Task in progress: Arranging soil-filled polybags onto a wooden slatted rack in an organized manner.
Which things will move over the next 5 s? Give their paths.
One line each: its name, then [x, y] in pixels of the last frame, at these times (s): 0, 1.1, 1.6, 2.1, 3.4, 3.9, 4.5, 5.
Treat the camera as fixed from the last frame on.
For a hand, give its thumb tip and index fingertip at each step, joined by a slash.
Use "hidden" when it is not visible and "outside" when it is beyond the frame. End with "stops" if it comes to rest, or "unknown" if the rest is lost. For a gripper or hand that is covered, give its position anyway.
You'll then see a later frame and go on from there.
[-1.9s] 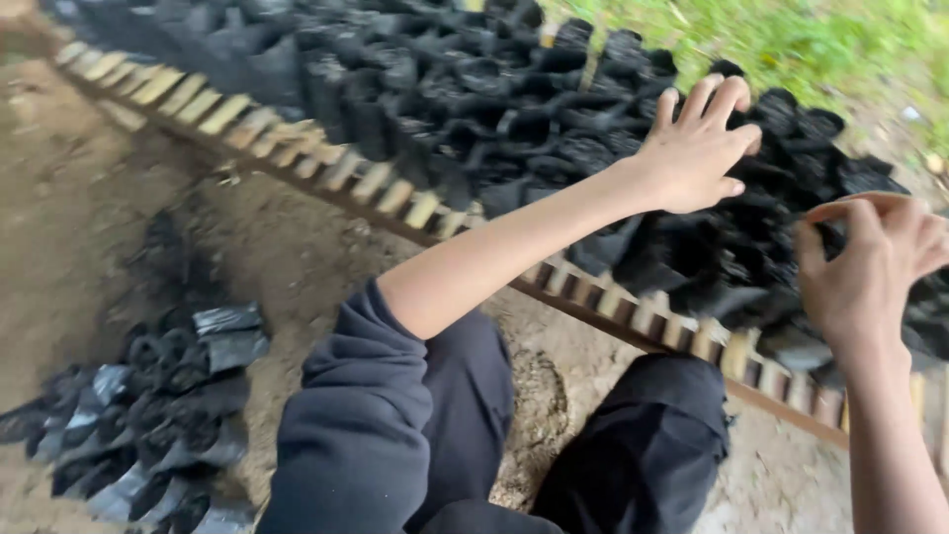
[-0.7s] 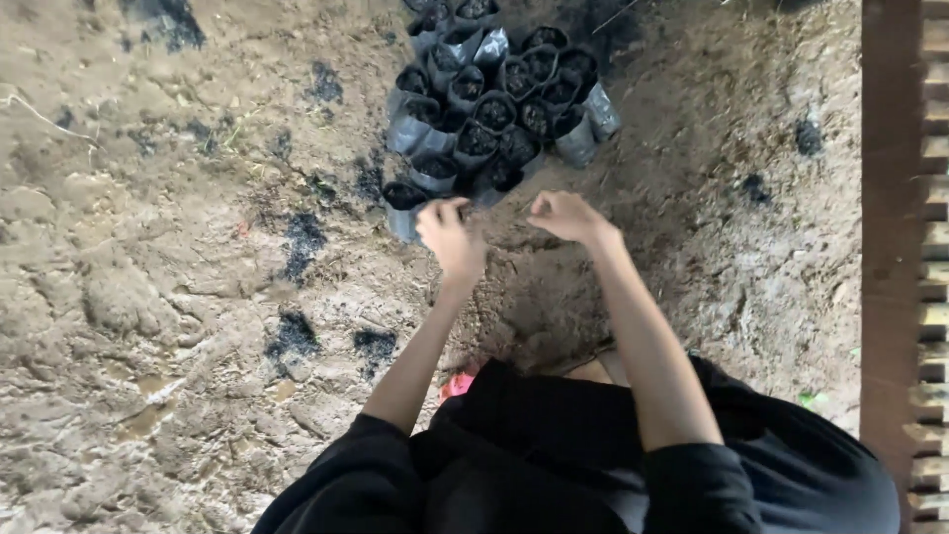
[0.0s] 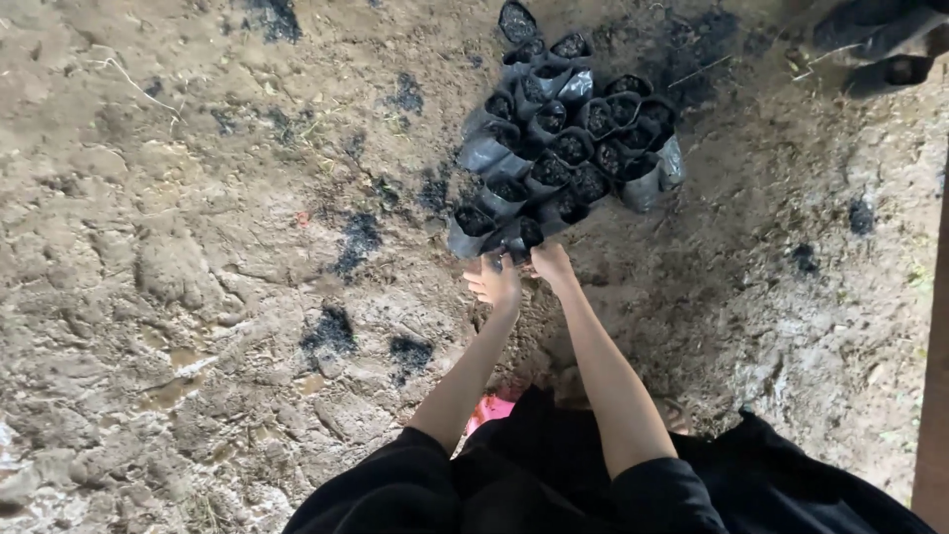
black soil-filled polybag: [519, 237] [564, 265] [622, 282] [586, 255] [575, 260] [677, 266] outside outside
black soil-filled polybag: [469, 230] [480, 252] [527, 236] [527, 230] [522, 227] [522, 238] stops
left hand: [506, 257]/[499, 253] [503, 265]/[463, 246] [544, 251]/[510, 236] [539, 242]/[510, 234] [535, 242]/[505, 230] [669, 289]/[619, 249] outside outside
right hand: [528, 242]/[530, 252] [578, 274]/[571, 284] [623, 293]/[611, 304] [596, 270]/[584, 279] [584, 275]/[576, 285] [694, 271]/[691, 291] outside outside

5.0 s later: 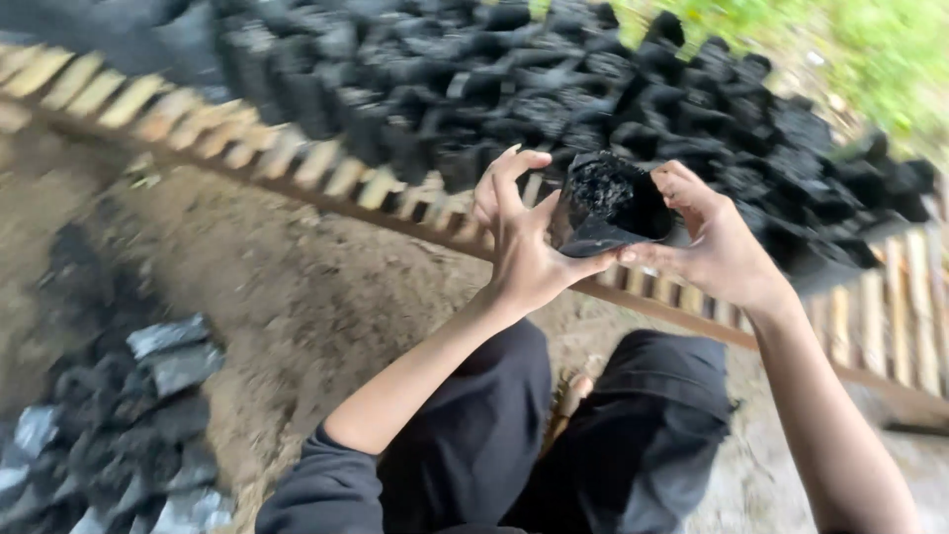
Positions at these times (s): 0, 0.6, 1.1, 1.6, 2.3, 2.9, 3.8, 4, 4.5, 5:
black soil-filled polybag: [612, 203] outside outside [888, 255] [892, 251] [902, 249] stops
left hand: [624, 251]/[582, 207] outside outside [924, 265]/[923, 217] [874, 240]/[882, 250] [898, 241]/[910, 193] [781, 154]/[745, 158] [660, 136]/[642, 139] [275, 209]/[224, 182] [198, 400]/[139, 407]
right hand: [622, 254]/[612, 192] outside [927, 286]/outside [825, 280]/[868, 283] [835, 278]/[861, 285] [848, 274]/[877, 274] [798, 168]/[809, 163] [687, 159]/[701, 98] [267, 202]/[242, 189] [207, 389]/[162, 365]

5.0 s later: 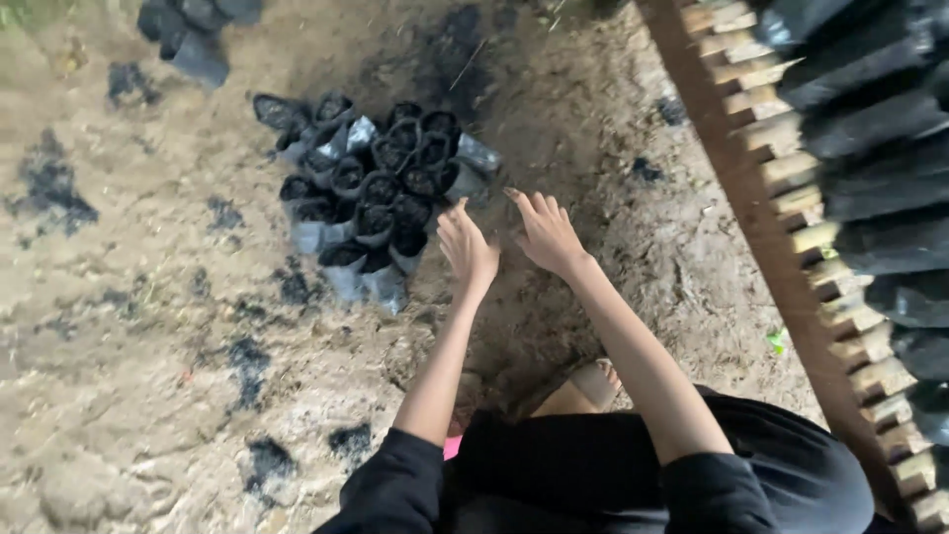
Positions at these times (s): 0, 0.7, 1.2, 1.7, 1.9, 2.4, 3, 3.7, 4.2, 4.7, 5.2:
black soil-filled polybag: [461, 181] [457, 178] [514, 186] [768, 223] [905, 281] outside outside outside outside outside outside
left hand: [495, 234]/[465, 201] [469, 184]/[468, 189] [539, 196]/[530, 212] [834, 227]/[804, 233] outside outside outside outside outside outside outside
right hand: [520, 238]/[513, 192] [523, 263]/[529, 235] [581, 251]/[588, 226] [745, 286]/[763, 236] [819, 331]/[855, 296] outside outside outside outside outside outside

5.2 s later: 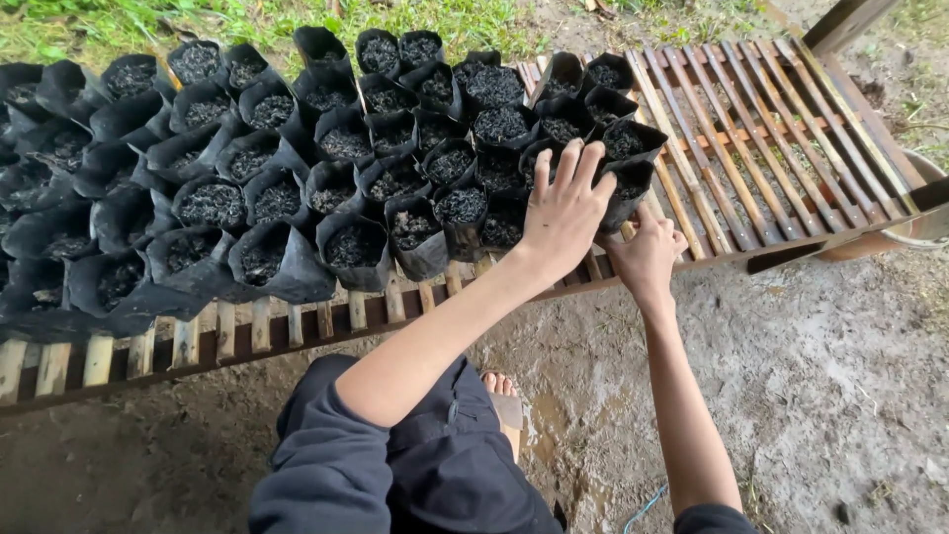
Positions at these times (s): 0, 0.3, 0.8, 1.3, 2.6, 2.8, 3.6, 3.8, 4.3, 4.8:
black soil-filled polybag: outside outside outside outside outside outside outside outside outside [72, 368]
left hand: [591, 203]/[604, 182] [573, 176]/[574, 140] [529, 167]/[523, 135] [520, 197]/[516, 182] outside outside outside outside outside outside
right hand: [595, 240]/[620, 224] [603, 247]/[637, 209] [610, 217]/[640, 171] [524, 222]/[527, 205] outside outside outside outside outside [91, 484]/[30, 380]

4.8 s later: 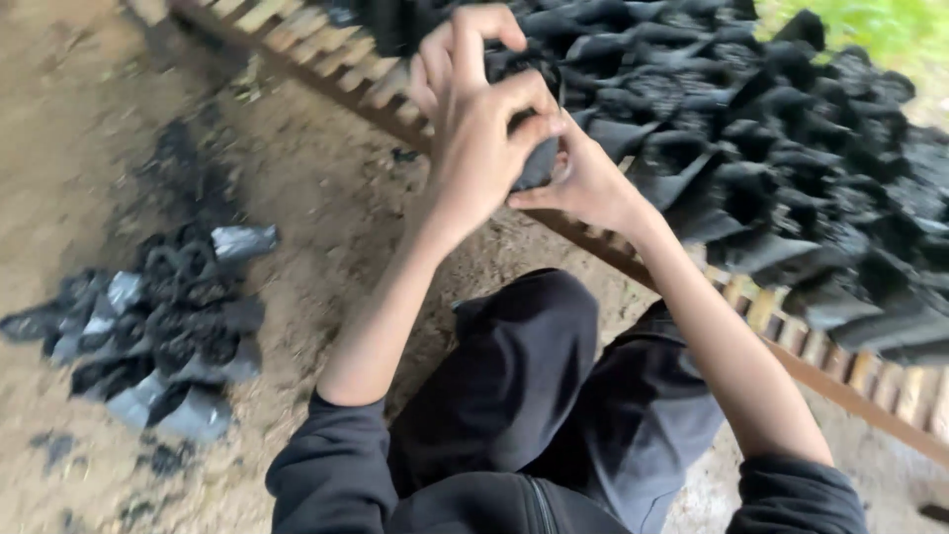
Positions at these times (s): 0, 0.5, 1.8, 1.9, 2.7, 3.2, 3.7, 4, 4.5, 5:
black soil-filled polybag: [529, 122] [940, 219] outside outside outside outside outside outside outside outside
left hand: [569, 117]/[540, 124] [946, 241]/[921, 244] outside outside outside outside outside outside outside outside
right hand: [507, 200]/[527, 109] [782, 271]/[817, 258] outside outside outside outside outside outside outside outside

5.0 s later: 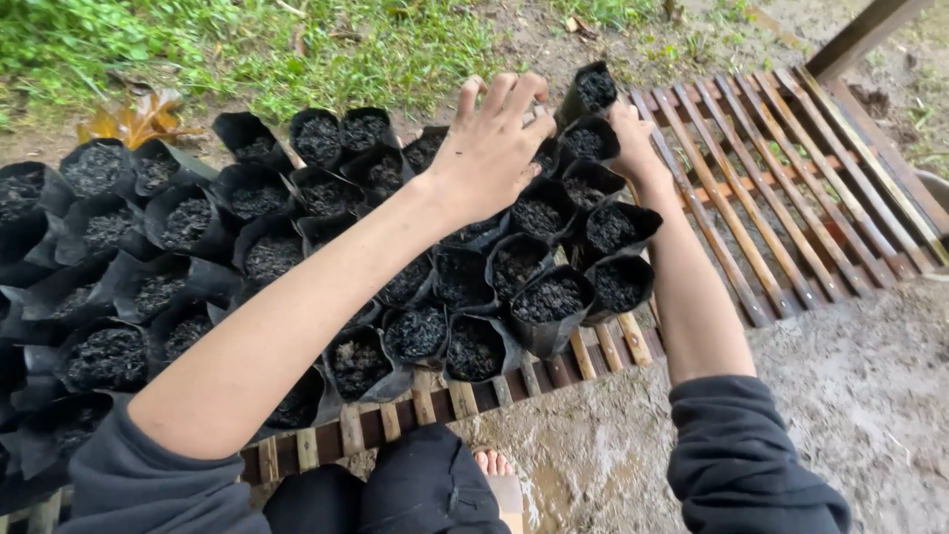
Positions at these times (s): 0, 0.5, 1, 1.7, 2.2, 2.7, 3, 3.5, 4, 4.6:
left hand: [525, 164]/[540, 125] [527, 171]/[530, 139] [529, 162]/[535, 137] [457, 199]/[458, 164] [410, 314]/[403, 284] [123, 502]/[96, 495] outside outside outside outside
right hand: [601, 130]/[597, 131] [595, 134]/[588, 115] [586, 129]/[593, 101] [637, 173]/[647, 128] [665, 195]/[671, 170] [213, 469]/[176, 446] outside outside outside outside

